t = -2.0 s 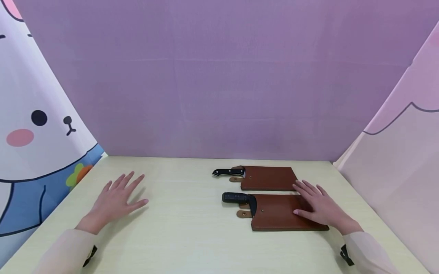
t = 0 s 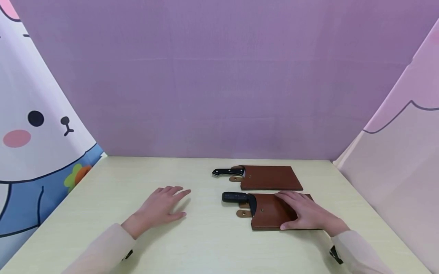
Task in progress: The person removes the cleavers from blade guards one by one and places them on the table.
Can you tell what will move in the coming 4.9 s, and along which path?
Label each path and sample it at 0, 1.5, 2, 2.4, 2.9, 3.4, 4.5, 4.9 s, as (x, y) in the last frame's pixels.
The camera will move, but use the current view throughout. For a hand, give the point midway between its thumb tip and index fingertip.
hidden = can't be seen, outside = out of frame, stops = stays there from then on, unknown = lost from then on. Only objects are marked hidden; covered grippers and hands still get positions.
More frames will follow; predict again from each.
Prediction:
left hand: (186, 202) (226, 199) (235, 193) (240, 196) (242, 199) stops

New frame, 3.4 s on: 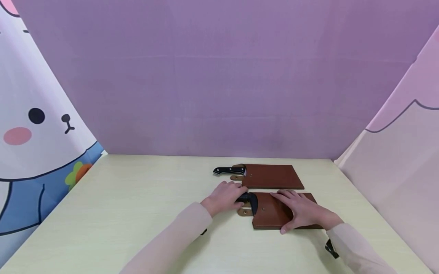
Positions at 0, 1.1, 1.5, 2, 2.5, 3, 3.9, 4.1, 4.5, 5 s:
left hand: (244, 198) (244, 199) (243, 199) (243, 197) (240, 197) (239, 197) (236, 197) (236, 197) (233, 197) (231, 197)

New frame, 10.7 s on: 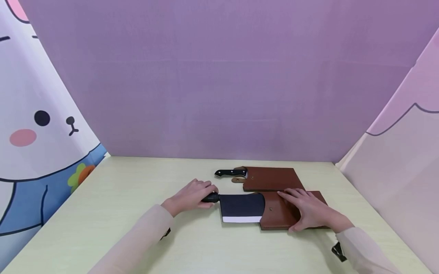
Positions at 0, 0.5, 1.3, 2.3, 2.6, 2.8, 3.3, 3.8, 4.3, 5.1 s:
black-bladed cleaver: (235, 207) (233, 207) (229, 206) (222, 206) (220, 205) (218, 205) (212, 205) (203, 206) (192, 207) (182, 211)
left hand: (214, 199) (213, 199) (208, 199) (201, 199) (197, 199) (196, 199) (188, 200) (179, 200) (168, 202) (158, 206)

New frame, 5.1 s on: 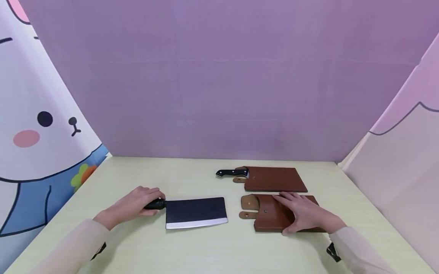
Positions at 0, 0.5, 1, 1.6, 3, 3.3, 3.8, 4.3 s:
left hand: (160, 206) (161, 206) (161, 206) (162, 207) (203, 189) (210, 184) (217, 177) (221, 174)
right hand: (277, 215) (276, 214) (277, 215) (276, 213) (269, 186) (268, 183) (265, 179) (262, 178)

